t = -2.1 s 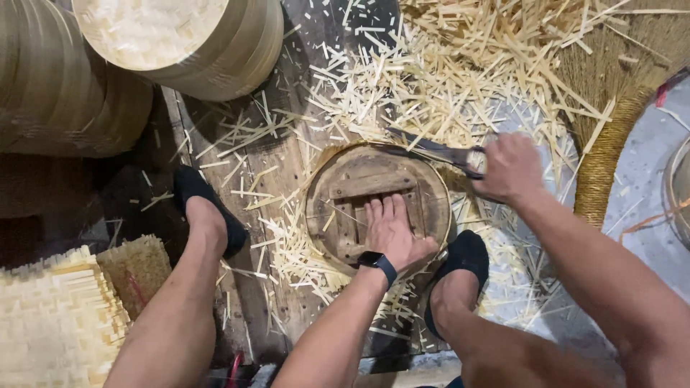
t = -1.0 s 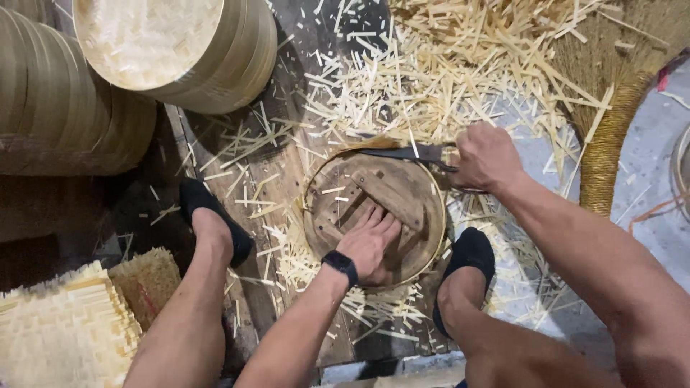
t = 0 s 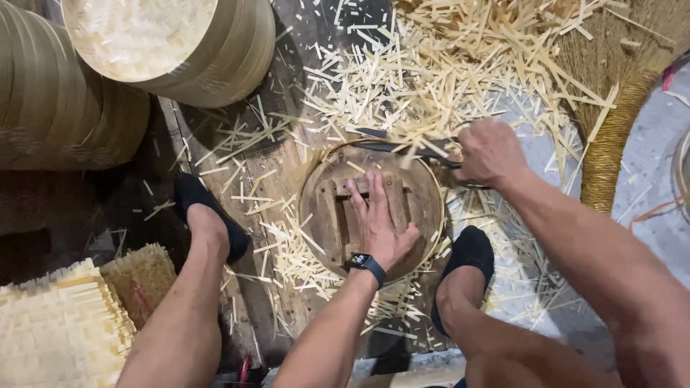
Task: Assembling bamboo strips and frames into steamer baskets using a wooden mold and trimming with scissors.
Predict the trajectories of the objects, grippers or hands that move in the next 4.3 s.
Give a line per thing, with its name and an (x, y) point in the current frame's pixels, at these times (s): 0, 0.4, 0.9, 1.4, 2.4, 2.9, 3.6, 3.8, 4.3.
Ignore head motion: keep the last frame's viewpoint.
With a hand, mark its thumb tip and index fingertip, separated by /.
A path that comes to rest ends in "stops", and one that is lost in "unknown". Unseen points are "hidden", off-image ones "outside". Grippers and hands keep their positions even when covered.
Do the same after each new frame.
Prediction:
black scissors: (431, 150) (435, 162) (445, 159) (443, 155) (437, 155) (444, 157) (501, 126) (505, 128) (508, 140)
round wooden mold: (371, 212) (370, 214) (369, 213) (367, 215) (369, 213) (371, 219) (372, 225) (375, 222) (384, 223)
left hand: (413, 226)/(375, 173) (408, 237)/(385, 178) (406, 237)/(386, 177) (392, 256)/(397, 192) (414, 238)/(377, 193) (402, 259)/(383, 204) (397, 261)/(392, 223) (387, 160)/(380, 169) (413, 160)/(400, 158)
right hand: (457, 171)/(480, 149) (467, 184)/(488, 157) (481, 174)/(501, 164) (465, 168)/(494, 154) (457, 173)/(488, 155) (469, 171)/(495, 153) (519, 158)/(538, 151) (512, 170)/(547, 146) (438, 209)/(445, 209)

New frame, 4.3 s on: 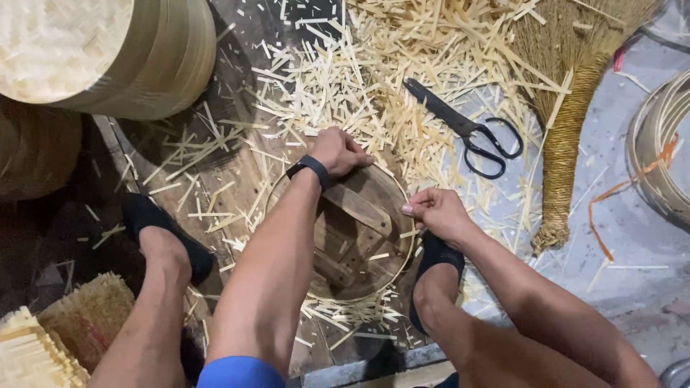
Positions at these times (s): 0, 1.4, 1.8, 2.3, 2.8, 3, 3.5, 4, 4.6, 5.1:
round wooden mold: (347, 230) (334, 222) (337, 191) (338, 180) (349, 196) (408, 212) (402, 250) (319, 198) stops
round woven bamboo tray: (343, 230) (333, 223) (336, 192) (336, 182) (310, 196) (278, 172) (313, 196) (322, 196) outside (4, 5)
left hand: (372, 161)/(359, 159) (276, 244)/(280, 248) (320, 251)/(318, 256) (304, 236)/(306, 240) (299, 246)/(280, 198) (239, 207)/(241, 193) (202, 171)/(217, 173) (413, 244)/(401, 213) (93, 75)/(106, 54) (108, 79)/(104, 39)
right hand: (403, 207)/(410, 206) (401, 230)/(408, 208) (406, 210)/(410, 213) (405, 194)/(415, 186) (377, 188)/(335, 172) (485, 161)/(434, 147) (429, 196)/(394, 202) (430, 217)/(423, 219) (430, 213)/(424, 224) (426, 214)/(421, 223)

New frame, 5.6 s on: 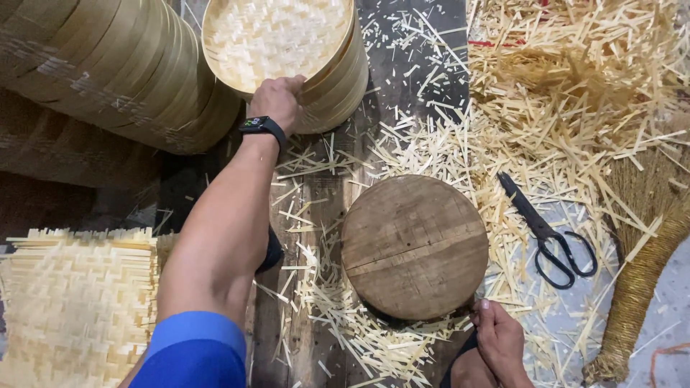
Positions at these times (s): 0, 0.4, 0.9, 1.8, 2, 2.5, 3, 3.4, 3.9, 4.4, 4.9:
round woven bamboo tray: (278, 34) (280, 37) (303, 38) stops
square woven bamboo mat: (78, 310) (78, 310) (59, 350) (171, 247) (379, 258) (403, 232) (404, 233) (400, 224) (409, 224) (390, 220) (382, 215)
left hand: (292, 99)/(305, 77) (293, 98)/(301, 73) (157, 300)/(101, 279) (174, 349)/(185, 316) (381, 363)/(395, 339) (332, 240)/(324, 239) (358, 266)/(350, 264) (335, 253)/(336, 250) (342, 239)/(332, 239) (337, 238)/(322, 228) (332, 233)/(317, 229)
right hand: (484, 303)/(475, 310) (484, 302)/(477, 311) (487, 295)/(474, 300) (471, 284)/(450, 292) (488, 269)/(471, 264) (473, 260)/(483, 259) (396, 282)/(393, 246) (392, 276)/(390, 241) (574, 259)/(596, 242) (689, 376)/outside outside

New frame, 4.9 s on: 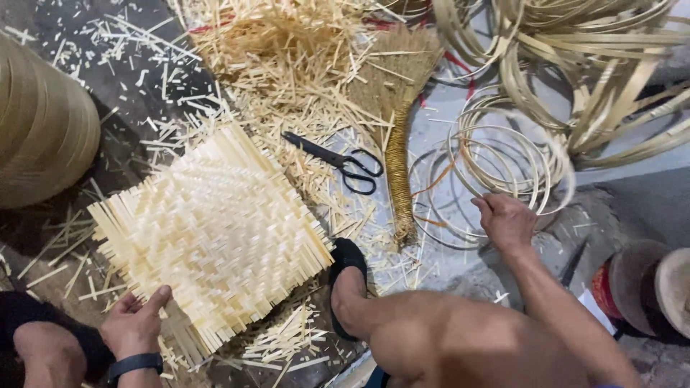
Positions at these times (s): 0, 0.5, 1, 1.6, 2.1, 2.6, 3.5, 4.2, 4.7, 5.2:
square woven bamboo mat: (213, 239) (234, 236) (234, 236) (234, 236) (234, 236) (234, 236) (234, 236) (234, 236) (220, 223) (238, 243)
thin bamboo hoop: (515, 162) (381, 141) (230, 141) (235, 204) (221, 224) (229, 240) (237, 239) (240, 242) (228, 225) (242, 241)
left hand: (163, 290)/(145, 299) (157, 230)/(105, 220) (79, 224)/(105, 206) (100, 266)/(127, 286) (88, 280)/(114, 269) (148, 295)/(137, 291) (163, 292)/(158, 290) (165, 288)/(160, 285) (154, 186)/(161, 182) (169, 181)/(179, 188)
right hand: (475, 200)/(484, 201) (444, 218)/(446, 203) (374, 160)/(352, 147) (307, 116)/(294, 148) (288, 175)/(287, 157) (273, 201)/(268, 183) (280, 206)/(286, 195) (280, 207)/(283, 201) (224, 327)/(196, 294) (185, 177)/(195, 179)

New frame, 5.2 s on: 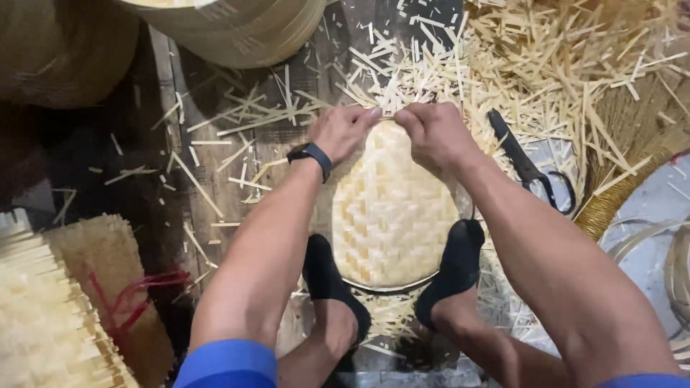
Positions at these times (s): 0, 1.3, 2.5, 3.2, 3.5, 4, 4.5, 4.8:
black scissors: (526, 168) (526, 168) (526, 168) (526, 168) (526, 168) (526, 168) (508, 181) (507, 196)
round wooden mold: hidden hidden (379, 184) (386, 197) (392, 210) (400, 229) (397, 226) (404, 225)
square woven bamboo mat: (394, 205) (370, 192) (375, 185) (383, 196) (389, 209) (398, 229) (395, 228) (402, 226)
thin bamboo hoop: (394, 203) (370, 196) (375, 185) (383, 196) (389, 209) (398, 229) (395, 228) (402, 226)
left hand: (379, 110)/(373, 118) (269, 173)/(269, 174) (280, 163)/(281, 171) (367, 213)/(336, 177) (356, 205)/(351, 161) (375, 234)/(371, 183) (355, 172)/(322, 134) (373, 184)/(353, 152)
right hand: (401, 116)/(402, 121) (607, 111)/(568, 139) (489, 157)/(453, 164) (398, 179)/(381, 143) (407, 207)/(412, 152) (418, 223)/(431, 173) (513, 206)/(542, 188) (511, 235)/(523, 217)

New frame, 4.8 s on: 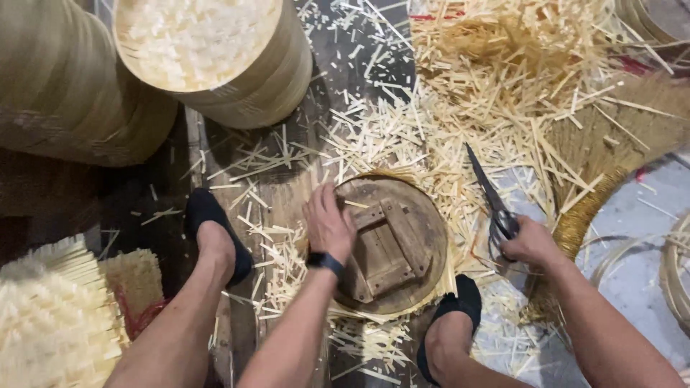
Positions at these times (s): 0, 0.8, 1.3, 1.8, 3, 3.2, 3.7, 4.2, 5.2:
black scissors: (498, 210) (445, 203) (428, 195) (426, 194) (436, 193) (430, 192) (423, 192) stops
round wooden mold: (383, 245) (363, 238) (361, 238) (358, 242) (354, 238) (354, 239) (355, 243) (361, 248) (364, 249)
square woven bamboo mat: (383, 246) (364, 240) (362, 241) (358, 243) (353, 238) (354, 239) (353, 243) (360, 247) (362, 247)
thin bamboo hoop: (383, 246) (364, 240) (362, 241) (358, 243) (355, 238) (355, 239) (355, 243) (361, 248) (363, 249)
left hand: (352, 210)/(331, 184) (412, 251)/(372, 199) (403, 266)/(384, 203) (387, 282)/(391, 218) (391, 279)/(370, 221) (389, 278)/(371, 224) (372, 295)/(374, 236) (410, 241)/(353, 206) (395, 289)/(391, 220)
right hand: (508, 248)/(520, 230) (457, 224)/(482, 217) (448, 218)/(471, 207) (444, 218)/(474, 203) (462, 213)/(474, 205) (446, 208)/(467, 197) (438, 211)/(462, 192) (438, 214)/(471, 203) (443, 209)/(461, 186)

